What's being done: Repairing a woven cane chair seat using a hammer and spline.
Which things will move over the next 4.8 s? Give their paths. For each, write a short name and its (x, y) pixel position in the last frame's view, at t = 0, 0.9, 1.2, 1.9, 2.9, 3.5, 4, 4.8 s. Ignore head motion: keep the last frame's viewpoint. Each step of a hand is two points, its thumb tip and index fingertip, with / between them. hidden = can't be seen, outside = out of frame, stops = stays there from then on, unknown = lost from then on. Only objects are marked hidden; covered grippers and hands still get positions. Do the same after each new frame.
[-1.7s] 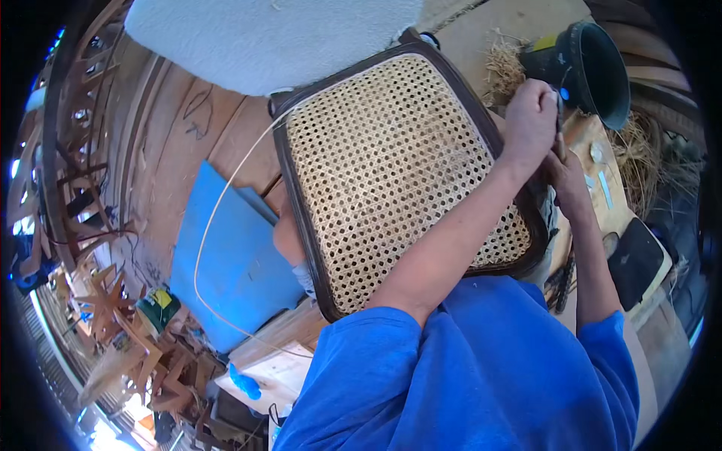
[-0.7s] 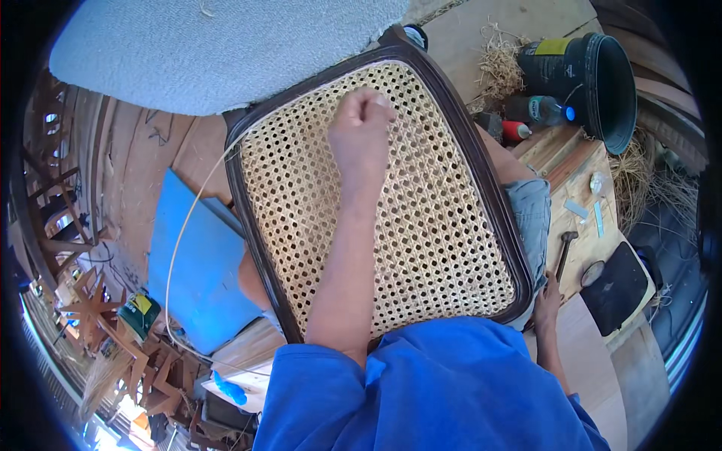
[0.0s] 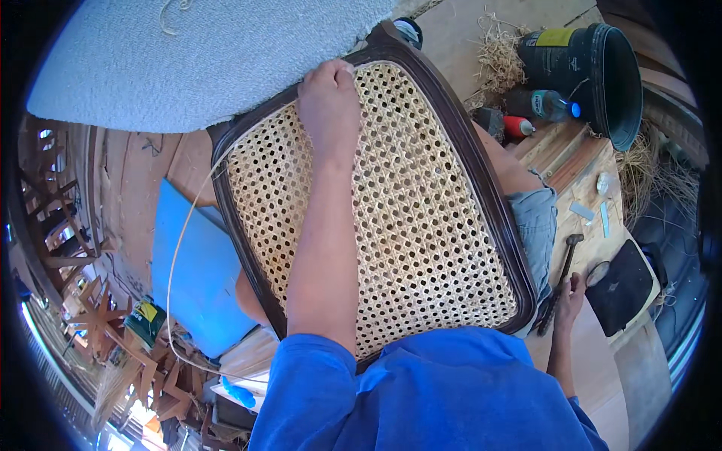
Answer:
hammer with black grip: (562, 278) (563, 276) (564, 277) (564, 274) (434, 99) (423, 103) (440, 91) (418, 89)
left hand: (344, 70)/(345, 68) (349, 67)/(350, 64) (349, 66)/(350, 65) (347, 65)/(348, 65) (357, 67)/(359, 67) unknown
right hand: (567, 280)/(570, 277) (555, 283)/(561, 279) (554, 286)/(560, 282) (555, 286)/(560, 281) (478, 115)/(496, 131) (449, 105)/(481, 127) (465, 97)/(486, 106) (462, 100)/(492, 108)

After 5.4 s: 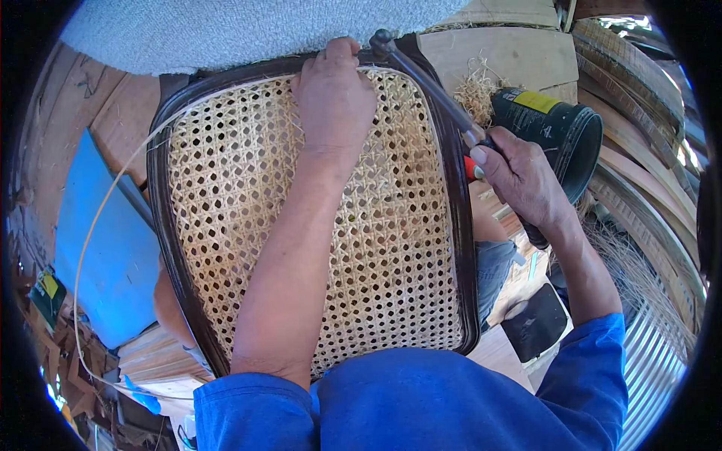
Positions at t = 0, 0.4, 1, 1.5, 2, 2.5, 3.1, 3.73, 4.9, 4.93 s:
hammer with black grip: (468, 131) (466, 125) (465, 126) (457, 131) (456, 133) (461, 131) (459, 138) (463, 132) (480, 141) (491, 140)
left hand: (355, 77)/(351, 52) (354, 75)/(351, 51) (354, 72)/(353, 53) (345, 65)/(346, 50) (347, 64)/(349, 48) (346, 66)/(348, 49) (348, 65)/(347, 49) (351, 71)/(347, 54) (350, 66)/(346, 47) (359, 71)/(349, 50)
right hand: (474, 148)/(493, 161) (472, 149)/(486, 153) (469, 147)/(485, 157) (462, 144)/(478, 152) (460, 147)/(475, 158) (466, 151)/(483, 161) (463, 152)/(481, 160) (465, 150)/(482, 164) (484, 149)/(486, 169) (493, 152)/(491, 170)

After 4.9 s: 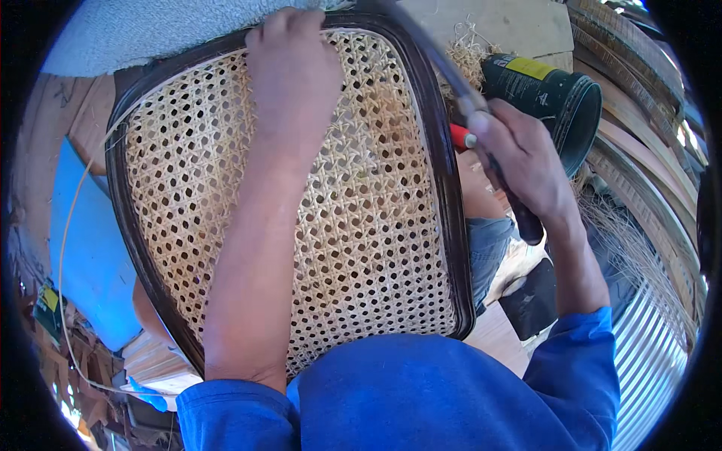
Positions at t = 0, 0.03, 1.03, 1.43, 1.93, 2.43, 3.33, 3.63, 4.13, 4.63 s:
hammer with black grip: (468, 104) (481, 102) (472, 100) (464, 103) (464, 104) (461, 103) (509, 114) (504, 128) (505, 144) (489, 145)
left hand: (313, 31)/(309, 12) (323, 35)/(312, 15) (441, 163)/(417, 105) (442, 161)/(416, 103) (440, 162)/(415, 104) (443, 162)/(413, 104) (413, 78)/(365, 31) (421, 147)/(396, 86) (449, 199)/(420, 136) (437, 167)/(411, 111)
right hand: (473, 113)/(476, 136) (484, 115)/(482, 138) (479, 117)/(490, 122) (468, 115)/(489, 123) (466, 116)/(487, 128) (459, 119)/(481, 127) (496, 138)/(507, 128) (499, 154)/(508, 137) (489, 166)/(502, 153) (483, 159)/(488, 144)

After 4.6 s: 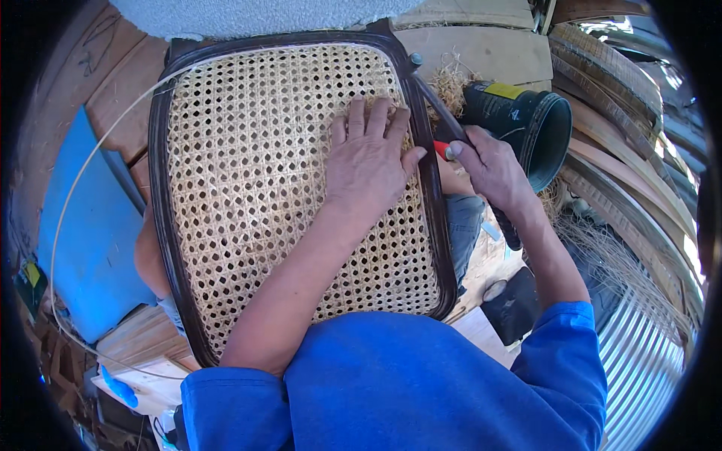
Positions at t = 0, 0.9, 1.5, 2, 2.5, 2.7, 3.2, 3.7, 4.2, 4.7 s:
hammer with black grip: (460, 138) (454, 140) (453, 143) (450, 125) (446, 124) (443, 110) (435, 98) (428, 78) (426, 73) (420, 76)
left hand: (418, 152)/(399, 108) (415, 137)/(396, 102) (416, 137)/(396, 101) (418, 132)/(394, 96) (416, 124)/(394, 92) (418, 127)/(395, 93) (417, 124)/(395, 88) (378, 93)/(346, 59) stops
right hand: (456, 147)/(460, 139) (446, 149)/(464, 155) (449, 152)/(465, 156) (445, 130)/(459, 136) (439, 127)/(455, 131) (435, 113)/(451, 117) (430, 99)/(445, 105) (425, 83)/(439, 81) (421, 78)/(437, 78) (419, 81)/(436, 81)

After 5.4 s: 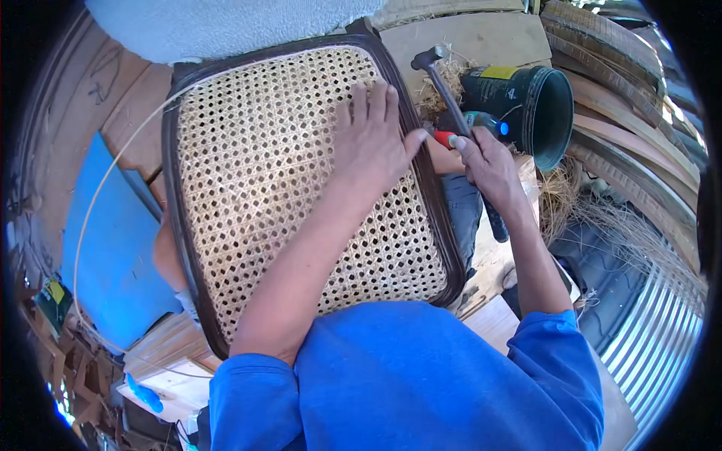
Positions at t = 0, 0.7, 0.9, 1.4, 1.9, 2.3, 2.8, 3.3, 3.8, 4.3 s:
hammer with black grip: (464, 131) (487, 277) (480, 275) (487, 275) stops
pliers with brownish handles: hidden (454, 306) (454, 306) (454, 306) (454, 306) (456, 291) (458, 271) (459, 251) (500, 272) (445, 305)
small thin nail: hidden hidden hidden hidden hidden (486, 263) (460, 250) (442, 251) (450, 257) (453, 253)
left hand: (420, 130)/(387, 87) (371, 273)/(355, 228) (359, 280)/(344, 237) (341, 275)/(323, 235) (374, 256)/(359, 223) (485, 268)/(482, 258) (456, 245)/(459, 243) (432, 246)/(435, 238) (443, 256)/(446, 251) (447, 255)/(449, 246)
right hand: (460, 138)/(466, 149) (471, 262)/(476, 265) (464, 260)/(468, 259) (470, 258)/(471, 255) (484, 218)/(486, 217) (489, 261)/(491, 258) (465, 263)/(469, 254) (458, 253)/(465, 252) (505, 264)/(495, 259) (436, 330)/(433, 309)

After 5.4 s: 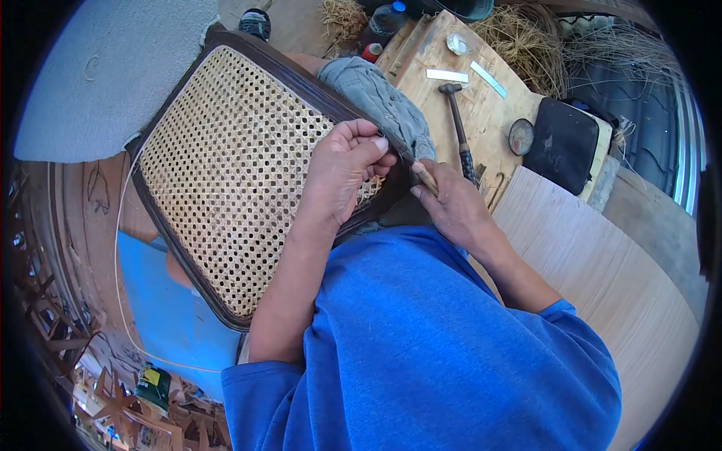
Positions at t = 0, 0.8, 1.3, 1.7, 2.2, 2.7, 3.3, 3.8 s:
pliers with brownish handles: (417, 169) (411, 168) (442, 152) (435, 151) (423, 149) (418, 153) (424, 154) (440, 129)
left hand: (381, 139)/(377, 131) (381, 137)/(385, 145) (413, 126)/(414, 137) (419, 130)/(415, 130) (404, 121)/(403, 130) (397, 134)/(400, 140) (404, 128)/(402, 132) (373, 100)/(369, 105)
right hand: (416, 191)/(420, 164) (408, 190)/(415, 167) (425, 162)/(424, 156) (422, 157)/(419, 146) (422, 176)/(419, 162) (420, 178)/(417, 170) (415, 173)/(420, 169) (424, 142)/(422, 149)

